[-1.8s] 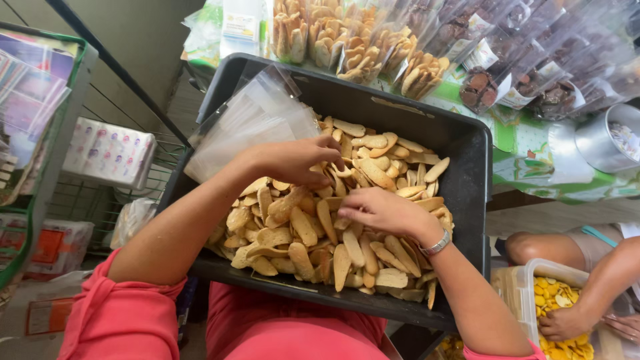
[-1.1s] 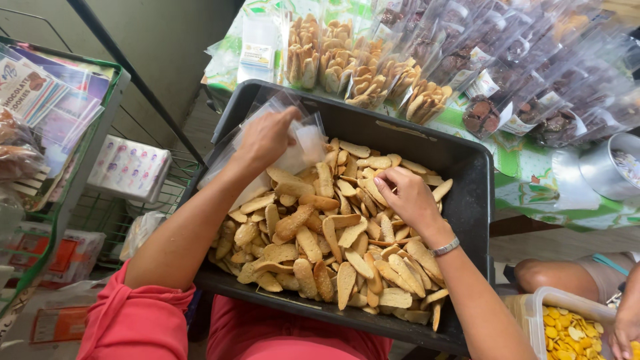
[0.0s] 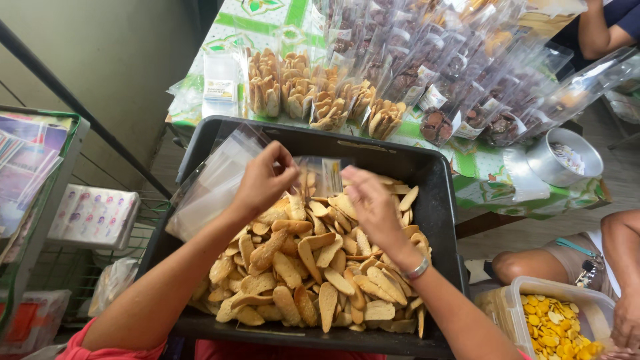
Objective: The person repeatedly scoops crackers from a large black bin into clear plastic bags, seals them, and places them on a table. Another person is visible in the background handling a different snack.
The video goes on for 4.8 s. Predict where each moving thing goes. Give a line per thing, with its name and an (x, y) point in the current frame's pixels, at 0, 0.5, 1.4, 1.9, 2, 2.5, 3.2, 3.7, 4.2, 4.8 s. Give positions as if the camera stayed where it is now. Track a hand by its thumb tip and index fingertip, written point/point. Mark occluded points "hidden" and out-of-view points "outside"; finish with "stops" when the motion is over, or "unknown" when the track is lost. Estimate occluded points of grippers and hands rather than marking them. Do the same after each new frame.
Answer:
clear plastic bag: (322, 177) (330, 186) (356, 191) (325, 186) (336, 175) (330, 198) (302, 219) (300, 225) (406, 141) (398, 145)
left hand: (299, 170)/(294, 168) (340, 207)/(338, 207) (338, 215)/(332, 205) (303, 169)/(295, 168) (312, 175)/(307, 178) (349, 218)/(355, 180) (344, 218)/(349, 200) (338, 230)/(352, 221) (343, 223)/(363, 195) (331, 205)/(337, 197)
right hand: (344, 188)/(340, 170) (347, 207)/(340, 182) (348, 208)/(347, 199) (350, 210)/(334, 207) (355, 209)/(337, 199) (301, 252)/(286, 226) (353, 183)/(340, 181) (332, 204)/(316, 186) (457, 147)/(437, 141) (447, 155)/(426, 149)

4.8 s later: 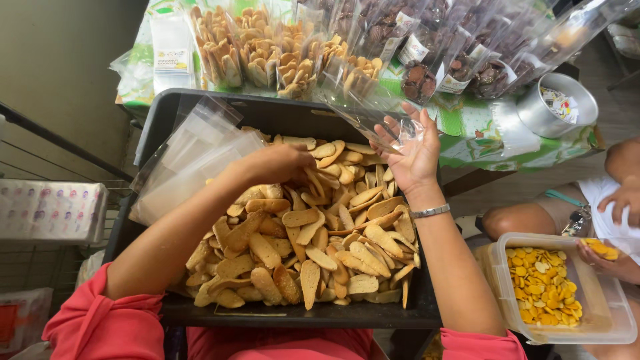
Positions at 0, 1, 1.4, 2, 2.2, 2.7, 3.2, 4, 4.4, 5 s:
clear plastic bag: (372, 105) (359, 110) (356, 109) (357, 113) (353, 115) (362, 112) (356, 110) (352, 113) (357, 107) (330, 124)
handful of oblong crackers: (313, 178) (327, 183) (326, 183) (320, 190) (320, 209) (344, 209) (345, 217) (349, 222) (309, 146) (279, 119)
left hand: (307, 177)/(313, 167) (332, 202)/(324, 170) (323, 200)/(328, 182) (321, 202)/(325, 188) (307, 236)/(318, 207) (328, 224)/(357, 206) (329, 228)/(346, 213) (338, 246)/(354, 225) (294, 165)/(306, 151) (269, 134)/(277, 121)
right hand: (427, 112)/(405, 107) (414, 111)/(394, 108) (411, 110)/(389, 106) (413, 110)/(391, 109) (411, 111)/(388, 109) (419, 109)/(395, 109) (415, 110)/(388, 107) (410, 109)/(384, 108) (420, 104)/(389, 104) (391, 110)/(361, 115)

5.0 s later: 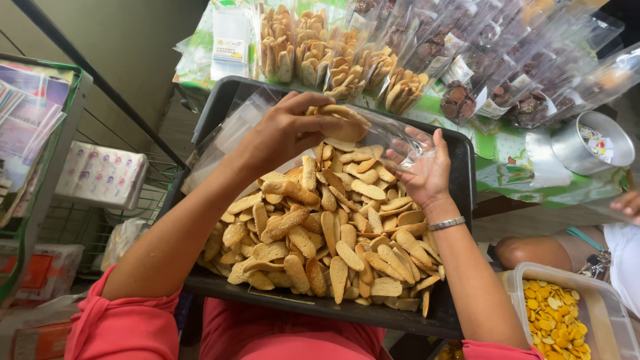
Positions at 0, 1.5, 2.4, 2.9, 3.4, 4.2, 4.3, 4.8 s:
clear plastic bag: (378, 135) (357, 168) (409, 119) stops
handful of oblong crackers: (342, 123) (373, 175) (424, 137) stops
handful of oblong crackers: hidden hidden (339, 179) (331, 163) (351, 196) (369, 193) (370, 194) (354, 184)
left hand: (330, 135)/(340, 124) (352, 191)/(361, 177) (341, 187)/(339, 171) (330, 160)/(332, 148) (345, 212)/(357, 192) (363, 211)/(375, 182) (363, 211)/(374, 184) (348, 203)/(360, 181)
right hand: (442, 131)/(410, 131) (418, 149)/(386, 140) (483, 133)/(452, 119) (486, 135)/(454, 120) (482, 136)/(450, 122) stops

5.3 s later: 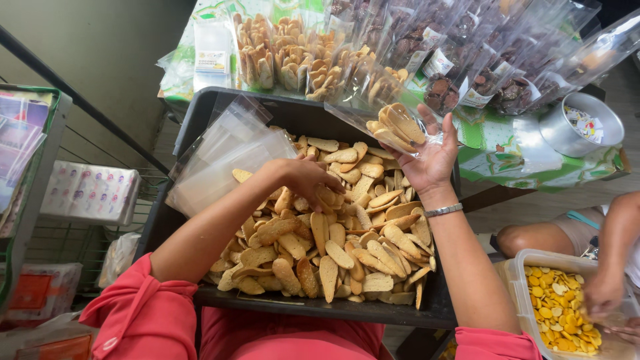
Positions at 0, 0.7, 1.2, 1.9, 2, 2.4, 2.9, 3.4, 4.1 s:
clear plastic bag: (380, 110) (379, 111) (367, 128) (359, 146) (346, 155) (351, 155) (390, 118) (399, 109) (392, 113)
handful of oblong crackers: (397, 128) (396, 127) (380, 137) (366, 161) (360, 171) (361, 173) hidden hidden hidden
handful of oblong crackers: (329, 195) (332, 179) (312, 116) (361, 143) (361, 156) (363, 157) (407, 128) stops
handful of oblong crackers: hidden hidden hidden hidden hidden hidden hidden (262, 173) (263, 194)
left hand: (319, 214)/(342, 190) (327, 196)/(345, 177) (307, 135)/(318, 111) (342, 157)/(359, 133) (353, 165)/(374, 135) (342, 157)/(350, 147) (302, 122)/(304, 115) (260, 188)/(262, 170) (253, 201)/(252, 188)
right hand: (453, 116)/(420, 106) (452, 116)/(420, 106) (430, 120)/(400, 115) (412, 132)/(378, 119) (402, 133)/(370, 122) (406, 130)/(371, 123) (463, 114)/(427, 102) stops

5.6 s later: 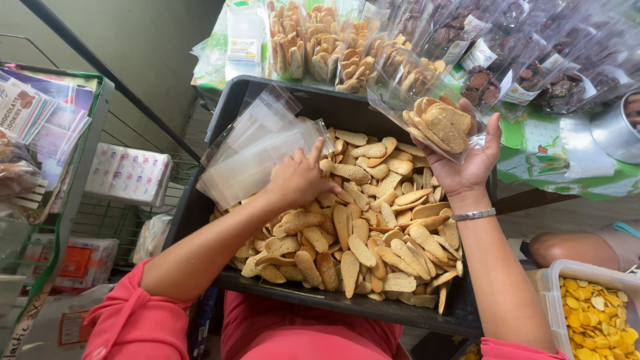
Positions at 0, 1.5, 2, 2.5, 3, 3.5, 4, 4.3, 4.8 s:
clear plastic bag: (425, 108) (424, 106) (424, 108) (426, 107) (444, 108) (449, 109) (440, 109) stops
handful of oblong crackers: (442, 125) (442, 123) (444, 125) (446, 124) (454, 126) (456, 126) (448, 127) stops
handful of oblong crackers: (325, 180) (319, 169) (327, 172) (332, 180) (336, 188) (340, 192) (341, 193) (342, 194) (338, 152)
left hand: (340, 192)/(318, 138) (316, 190)/(304, 156) (315, 177)/(316, 160) (323, 193)/(308, 182) (328, 190)/(315, 169) (327, 199)/(342, 181) (330, 202)/(346, 183) (332, 196)/(351, 191) (330, 166)/(338, 140)
right hand: (501, 115)/(464, 101) (501, 115)/(464, 100) (503, 116)/(465, 102) (505, 117)/(466, 102) (515, 119)/(474, 101) (520, 120)/(475, 98) (516, 118)/(467, 97) stops

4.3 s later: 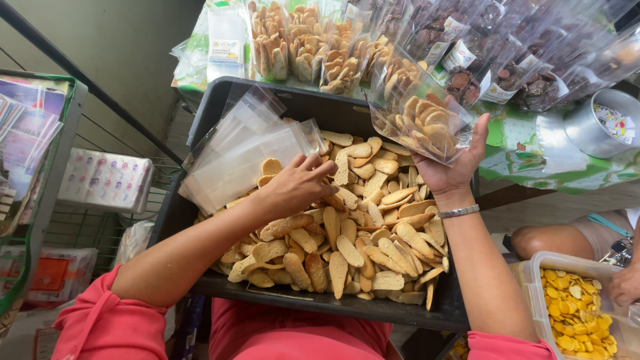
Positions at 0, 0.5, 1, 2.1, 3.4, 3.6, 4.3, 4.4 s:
clear plastic bag: (420, 108) (419, 109) (416, 108) (403, 120) (353, 161) (349, 160) (361, 178) (358, 181)
handful of oblong crackers: (328, 194) (323, 153) (321, 172) (319, 148) (346, 158) (348, 152) (361, 177) (361, 178)
left hand: (318, 197)/(337, 191) (314, 167)/(322, 140) (310, 187)/(323, 163) (317, 156)/(315, 144) (333, 173)/(348, 155) (329, 169)/(340, 151) (343, 195)/(343, 186) (341, 194)/(342, 188)
right hand: (491, 115)/(446, 97) (491, 114)/(447, 97) (488, 113)/(444, 96) (483, 113)/(438, 97) (435, 132)/(384, 116) (412, 133)/(373, 128) (397, 138)/(351, 146) (391, 140)/(342, 153)

